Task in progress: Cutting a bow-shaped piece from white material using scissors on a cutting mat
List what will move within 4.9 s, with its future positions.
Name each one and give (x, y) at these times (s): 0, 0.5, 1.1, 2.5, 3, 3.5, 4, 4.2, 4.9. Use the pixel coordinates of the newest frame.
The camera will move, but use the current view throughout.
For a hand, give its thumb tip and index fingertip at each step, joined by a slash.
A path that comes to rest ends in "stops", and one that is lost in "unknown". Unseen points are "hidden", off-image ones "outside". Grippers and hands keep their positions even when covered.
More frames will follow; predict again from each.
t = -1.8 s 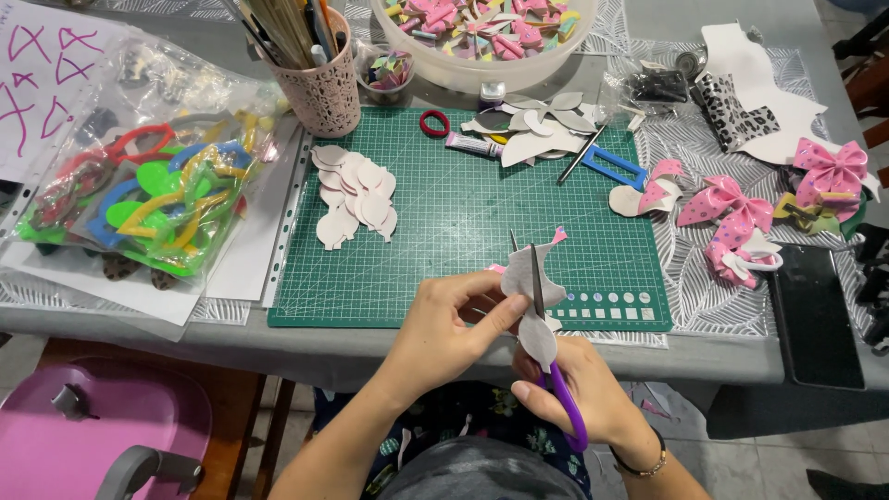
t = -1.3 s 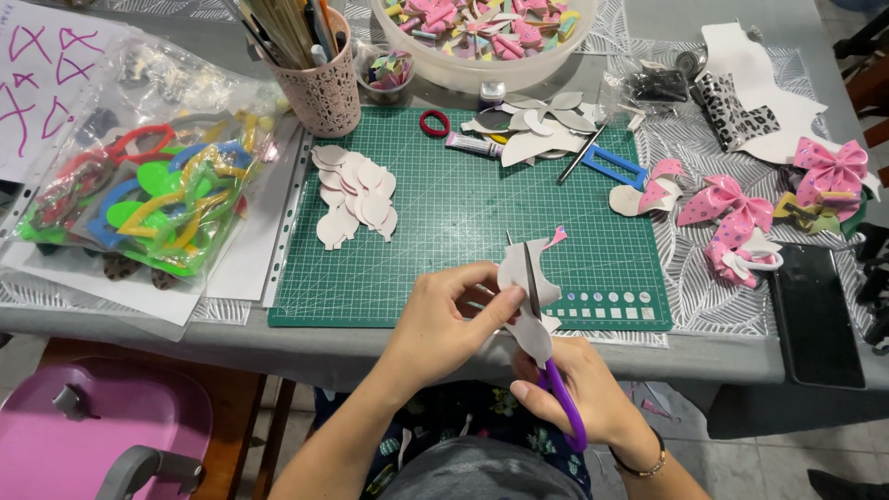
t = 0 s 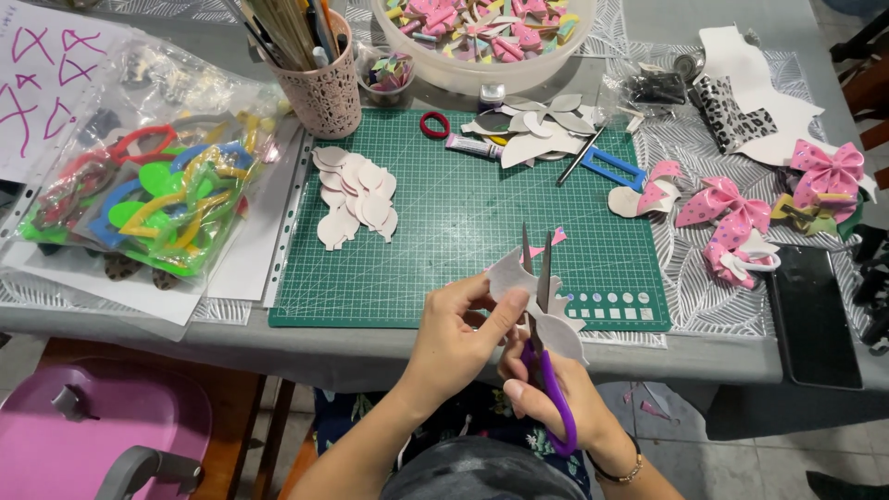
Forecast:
purple-handled scissors: (535, 333) (539, 336) (541, 337) (543, 342) (544, 343) (547, 346) (547, 347) (549, 345) (554, 347)
small white bow-shaped cutout: (533, 306) (532, 311) (529, 322) (516, 328) (517, 331) (516, 322) (512, 331) (506, 334) (502, 339)
white sheet with pink backing: (571, 322) (571, 323) (563, 321) (562, 327) (564, 325) (560, 327) (561, 326) (530, 345) (523, 353)
left hand: (523, 295)/(510, 322) (525, 301)/(520, 325) (525, 300)/(508, 331) (522, 302)/(500, 332) (524, 306)/(522, 317) (521, 302)/(520, 319) (519, 305)/(525, 315) (519, 309)/(519, 318) (522, 316)/(523, 324)
right hand: (507, 385)/(527, 389) (510, 383)/(528, 380) (510, 386)/(541, 380) (517, 390)/(543, 389) (518, 394)/(535, 386) (521, 392)/(553, 387) (521, 394)/(547, 383) (526, 396)/(556, 387) (537, 398)/(566, 382)

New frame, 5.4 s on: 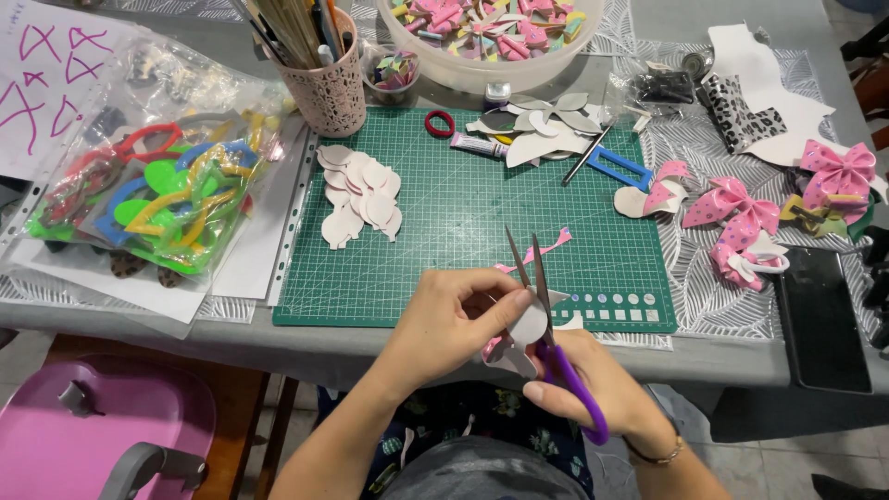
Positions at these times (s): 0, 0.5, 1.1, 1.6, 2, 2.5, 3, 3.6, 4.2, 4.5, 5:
purple-handled scissors: (547, 337) (536, 308) (593, 273) (656, 309) (668, 335) (641, 311) (611, 279) (588, 349) (554, 344) (555, 347) (553, 353)
small white bow-shaped cutout: (522, 333) (525, 314) (431, 239) hidden hidden hidden hidden hidden hidden hidden hidden
white sheet with pink backing: (569, 324) (573, 332) (526, 327) (526, 327) (557, 341) (545, 254) (495, 254) (485, 266) (499, 306) (494, 315) (498, 322)
long pink scrap strip: (535, 253) (535, 253) (535, 253) (535, 253) (535, 253) (593, 234) (562, 235) (548, 222) (531, 230) stops
left hand: (530, 296)/(522, 318) (526, 275)/(524, 295) (428, 204)/(434, 203) (467, 225)/(453, 198) (519, 357)/(525, 307) (546, 263)/(546, 288) (520, 288)/(520, 273) (511, 268)/(512, 302) (537, 303)/(535, 349) (535, 307)/(515, 364) (534, 314)/(530, 359)
right hand: (525, 387)/(552, 379) (494, 347)/(508, 359) (544, 304)/(559, 318) (601, 330)/(623, 348) (613, 350)/(635, 369) (568, 320)/(600, 337) (546, 299)/(579, 306) (553, 378)/(573, 376) (517, 380)/(546, 391) (521, 397)/(538, 399) (515, 389)/(538, 418)

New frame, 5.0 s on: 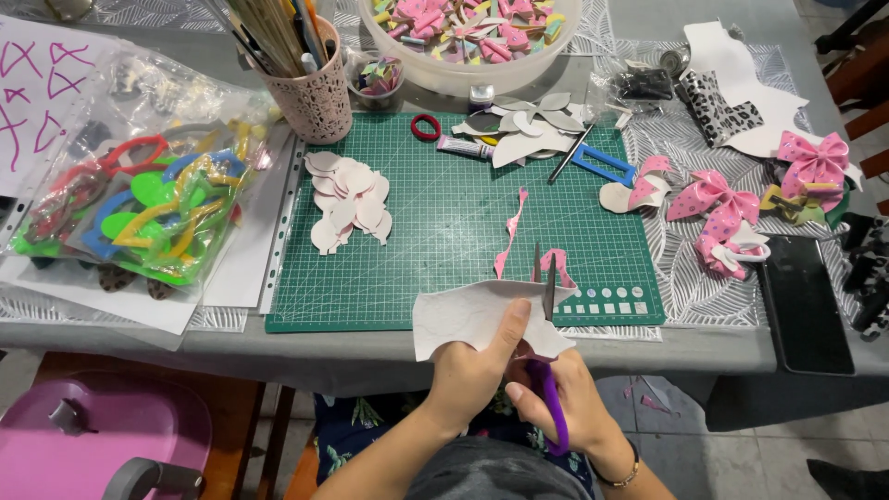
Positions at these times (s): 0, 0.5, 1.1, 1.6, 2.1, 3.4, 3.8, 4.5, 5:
white sheet with pink backing: (486, 318) (489, 321) (476, 260) (487, 257) (488, 256) (484, 276) (480, 285) (487, 272) (485, 270)
left hand: (522, 310)/(521, 354) (525, 314)/(525, 344) (509, 281)/(491, 321) (509, 288)/(460, 326) (509, 291)/(457, 324) (523, 301)/(485, 347) (518, 303)/(462, 355) (516, 298)/(491, 338) (512, 297)/(484, 338)
right hand: (506, 384)/(531, 413) (509, 377)/(512, 365) (510, 381)/(537, 382) (523, 391)/(548, 383) (521, 394)/(540, 381) (510, 389)/(515, 401) (503, 388)/(513, 393) (506, 379)/(517, 380) (512, 381)/(519, 384)

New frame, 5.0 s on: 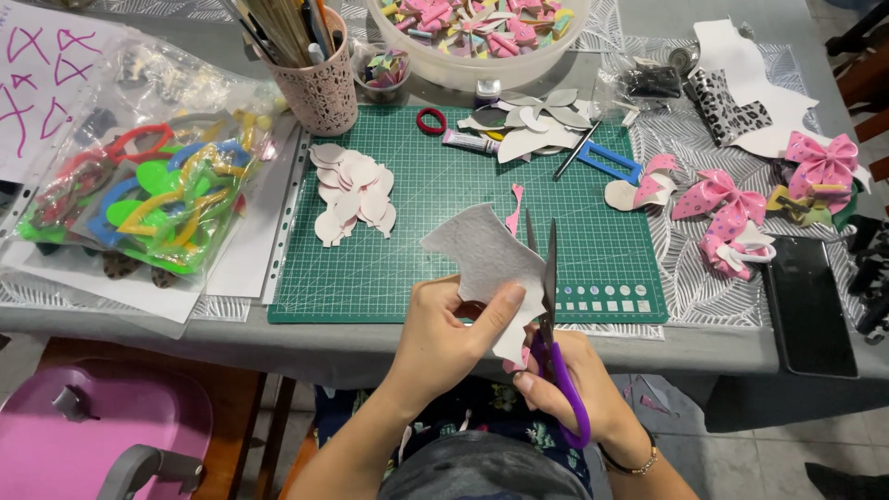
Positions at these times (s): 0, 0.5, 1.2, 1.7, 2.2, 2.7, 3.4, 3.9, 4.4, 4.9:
white sheet with pink backing: (493, 262) (496, 265) (503, 261) (506, 264) (517, 266) (521, 267) (528, 273) stops
left hand: (518, 291)/(490, 332) (517, 298)/(482, 334) (519, 298)/(509, 322) (516, 297)/(498, 327) (522, 295)/(505, 323) (517, 296)/(490, 329) (516, 297)/(493, 325) (520, 299)/(469, 330) (521, 301)/(480, 334) (523, 294)/(475, 319)
right hand: (516, 376)/(523, 379) (519, 380)/(539, 378) (516, 382)/(531, 372) (523, 386)/(550, 384) (519, 382)/(536, 377) (525, 385)/(558, 382) (527, 387)/(552, 379) (530, 390)/(549, 372) (543, 388)/(577, 372) (545, 389)/(572, 376)

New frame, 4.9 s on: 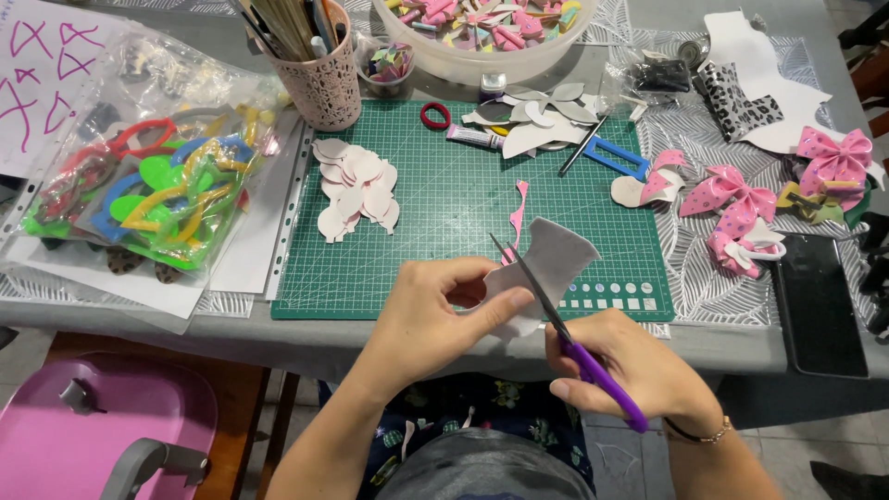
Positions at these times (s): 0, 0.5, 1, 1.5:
purple-handled scissors: (565, 337) (550, 334) stops
white sheet with pink backing: (539, 275) (532, 278) (529, 285) (521, 290)
left hand: (527, 293)/(478, 317) (529, 293)/(524, 308) (530, 294)/(506, 325) (530, 278)/(503, 291)
right hand: (548, 388)/(576, 376) (512, 374)/(517, 367) (509, 369)/(532, 372) (508, 371)/(542, 379)

